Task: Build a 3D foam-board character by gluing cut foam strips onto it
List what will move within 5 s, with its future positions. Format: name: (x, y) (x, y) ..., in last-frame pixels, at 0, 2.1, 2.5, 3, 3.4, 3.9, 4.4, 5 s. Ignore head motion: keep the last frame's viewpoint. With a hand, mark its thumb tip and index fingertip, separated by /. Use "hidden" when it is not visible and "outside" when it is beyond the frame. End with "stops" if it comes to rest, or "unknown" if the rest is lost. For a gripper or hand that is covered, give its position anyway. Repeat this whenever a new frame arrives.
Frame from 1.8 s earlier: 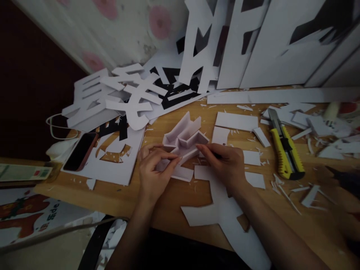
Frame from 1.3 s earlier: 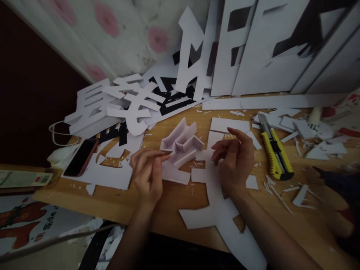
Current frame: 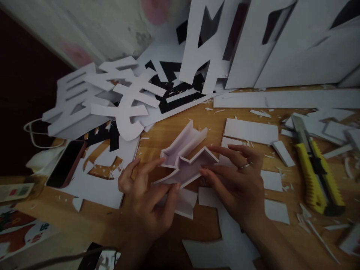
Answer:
left hand: (173, 184)/(175, 190) (179, 190)/(186, 188) (181, 187)/(185, 195) (180, 188)/(184, 198) stops
right hand: (204, 167)/(203, 170) (207, 178)/(199, 167) (206, 176)/(198, 171) (205, 177)/(198, 171) (206, 179)/(199, 172) stops

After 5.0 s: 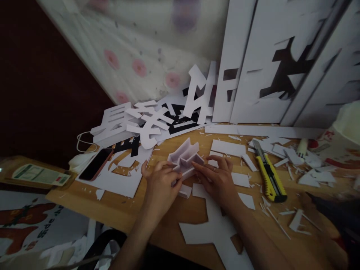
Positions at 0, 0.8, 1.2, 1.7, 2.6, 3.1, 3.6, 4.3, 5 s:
flat white foam character cutout: (216, 221) (216, 221) (216, 221) (216, 221) (216, 221) (216, 221) (216, 221) (216, 221) (213, 204)
left hand: (180, 176)/(183, 183) (180, 175)/(183, 180) (181, 175)/(183, 177) (166, 169)/(170, 165) (172, 174)/(174, 178) (166, 172)/(170, 165) (163, 170)/(166, 165) (175, 191)/(161, 167) (168, 188)/(164, 172)
right hand: (197, 170)/(192, 164) (197, 170)/(192, 164) (198, 171)/(191, 163) (213, 165)/(205, 152) (206, 169)/(199, 167) (211, 164)/(204, 154) (233, 160)/(240, 141) (251, 193)/(248, 189) (219, 217)/(218, 204)

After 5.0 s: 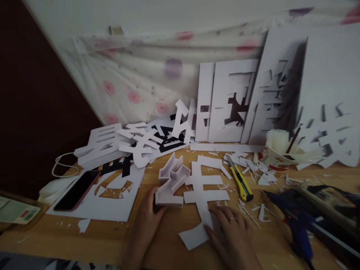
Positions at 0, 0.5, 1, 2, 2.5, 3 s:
rectangular white foam strip: (210, 161) (210, 161) (210, 161) (209, 163) (210, 159) (203, 175)

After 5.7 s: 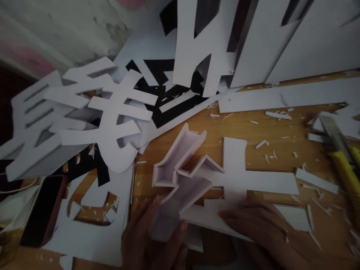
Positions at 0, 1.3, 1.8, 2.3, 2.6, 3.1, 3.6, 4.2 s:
rectangular white foam strip: (214, 221) hidden hidden (213, 219) (219, 226) outside hidden hidden
yellow utility knife: (346, 165) (346, 165) (346, 165) (346, 165) (346, 165) (346, 165) (320, 151) outside

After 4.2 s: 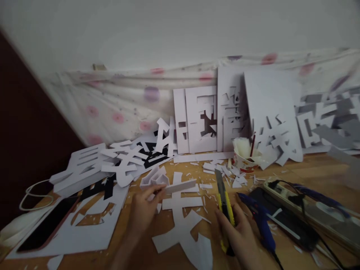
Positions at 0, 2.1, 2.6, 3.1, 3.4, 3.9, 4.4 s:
rectangular white foam strip: (179, 187) (163, 191) (165, 195) (161, 195) stops
yellow utility knife: (224, 208) hidden (195, 201) (179, 236) (173, 233) (172, 230) (172, 229)
left hand: (163, 190)/(166, 188) (147, 191)/(150, 190) (146, 192)/(151, 191) (148, 193)/(149, 195) stops

